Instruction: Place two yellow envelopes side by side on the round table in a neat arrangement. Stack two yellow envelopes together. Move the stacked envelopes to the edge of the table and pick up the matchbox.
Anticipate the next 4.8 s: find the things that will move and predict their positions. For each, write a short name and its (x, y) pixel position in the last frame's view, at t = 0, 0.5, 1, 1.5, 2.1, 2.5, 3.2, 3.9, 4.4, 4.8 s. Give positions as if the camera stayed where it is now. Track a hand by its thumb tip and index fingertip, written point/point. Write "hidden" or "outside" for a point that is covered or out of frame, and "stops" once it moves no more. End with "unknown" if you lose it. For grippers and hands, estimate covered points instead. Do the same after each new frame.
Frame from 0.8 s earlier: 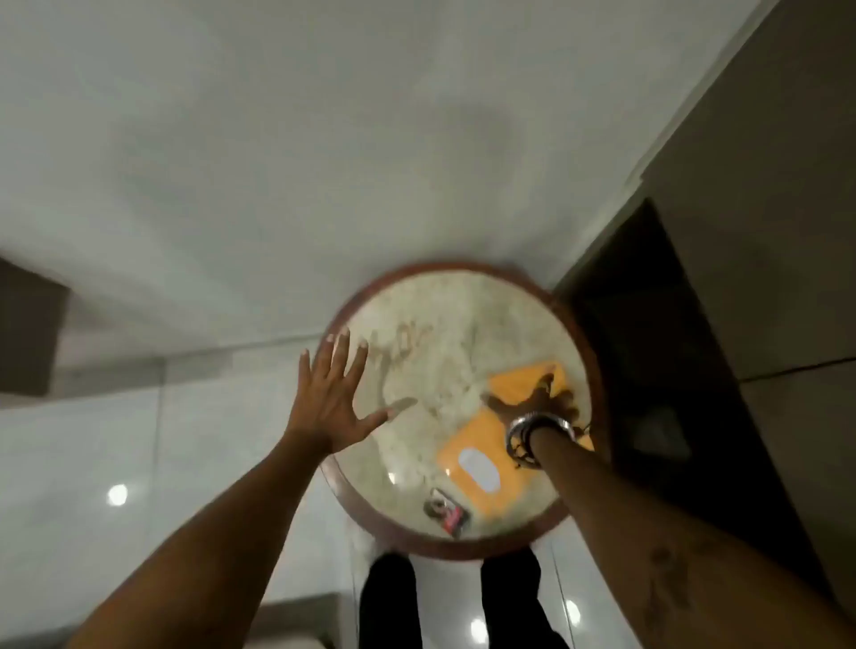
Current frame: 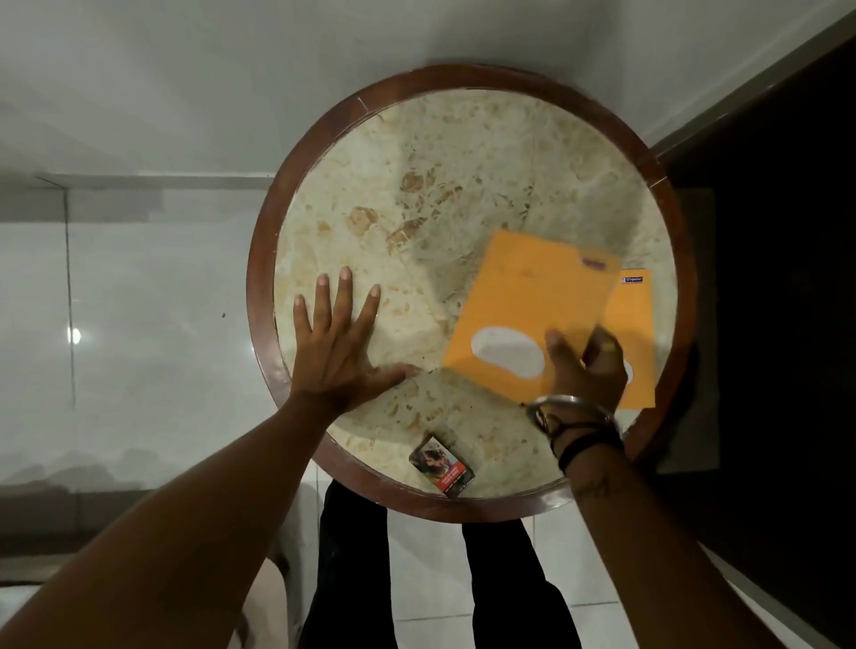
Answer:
yellow envelope with white label: (532, 321) (454, 256) (454, 260) (454, 260) hidden hidden (503, 240) hidden hidden hidden
yellow envelope with white label: (621, 337) (621, 337) (597, 339) (623, 305) (460, 256) (453, 261) (508, 260) (592, 183) stops
left hand: (414, 370)/(370, 288) (412, 368)/(367, 289) (413, 367)/(367, 287) (415, 366)/(367, 286) (414, 367)/(368, 285) (418, 233)/(387, 253) (464, 283)/(450, 263) (575, 187)/(543, 209) (439, 281)/(385, 223) (404, 327)/(354, 257)
right hand: (548, 332)/(572, 324) (482, 261)/(509, 255) (584, 346)/(649, 338) (656, 309)/(662, 320) (495, 253)/(499, 253) (472, 248)/(505, 250) (531, 275)/(551, 251) (617, 192)/(632, 197) (530, 350)/(565, 324) (429, 497)/(437, 442)

